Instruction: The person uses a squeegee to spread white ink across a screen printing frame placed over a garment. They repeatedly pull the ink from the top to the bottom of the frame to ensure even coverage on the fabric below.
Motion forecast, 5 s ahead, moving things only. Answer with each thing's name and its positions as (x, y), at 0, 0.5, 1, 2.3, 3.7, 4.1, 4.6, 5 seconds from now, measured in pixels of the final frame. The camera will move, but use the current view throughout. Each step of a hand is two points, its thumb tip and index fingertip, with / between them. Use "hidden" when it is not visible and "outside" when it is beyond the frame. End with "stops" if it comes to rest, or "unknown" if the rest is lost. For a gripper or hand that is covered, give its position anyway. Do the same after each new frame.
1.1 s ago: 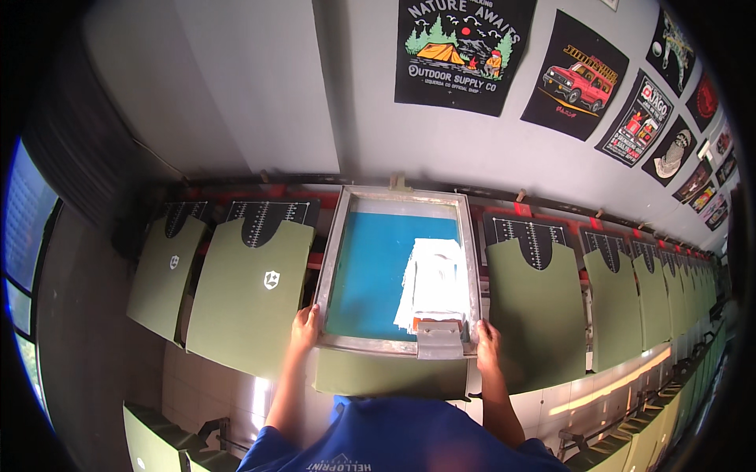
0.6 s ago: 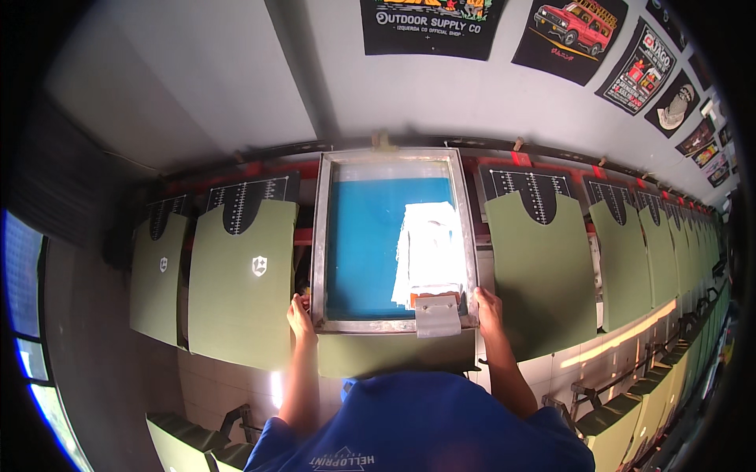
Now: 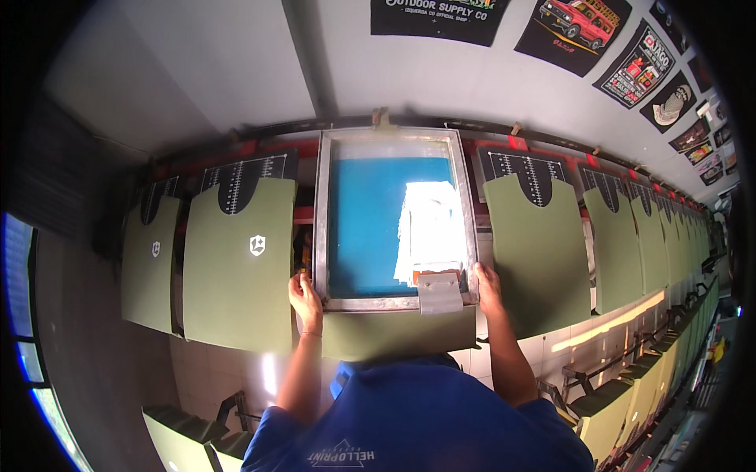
metal-handled squeegee with orange blade: (439, 291) (439, 291) (434, 287) (433, 274) (430, 256) (428, 255) (428, 242) (426, 290)
left hand: (301, 274)/(306, 277) (355, 319)/(362, 322) (436, 315)/(443, 321) (432, 296)/(428, 278) (426, 273)/(431, 258) (425, 269)/(430, 255) (426, 264)/(431, 248) (426, 315)/(422, 291)
right hand: (478, 264)/(475, 265) (491, 266)/(481, 264) (444, 309)/(440, 285) (445, 286)/(442, 275) (444, 267)/(440, 259) (442, 264)/(438, 256) (442, 258)/(437, 247) (440, 310)/(440, 288)

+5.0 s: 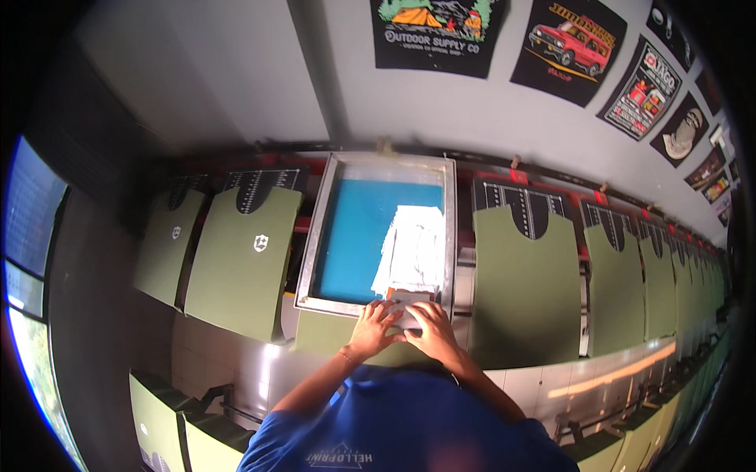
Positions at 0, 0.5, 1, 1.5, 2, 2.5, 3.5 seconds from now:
aluminum screen printing frame with blue mesh: (380, 231) (381, 232) (390, 236) (532, 253) stops
metal-handled squeegee with orange blade: (409, 309) (410, 308) (422, 313) (550, 327) (553, 309) stops
left hand: (399, 330)/(397, 306) (305, 272)/(302, 276) (310, 271)/(310, 287) (453, 292)/(444, 301) (461, 281)/(450, 293) (434, 288)/(437, 290) (526, 321)/(526, 321)
right hand: (413, 327)/(415, 306) (452, 293)/(449, 296) (467, 298)/(464, 296) (580, 311)/(571, 312) (580, 294)/(573, 294) (577, 296)/(571, 296) (561, 318)/(564, 304)

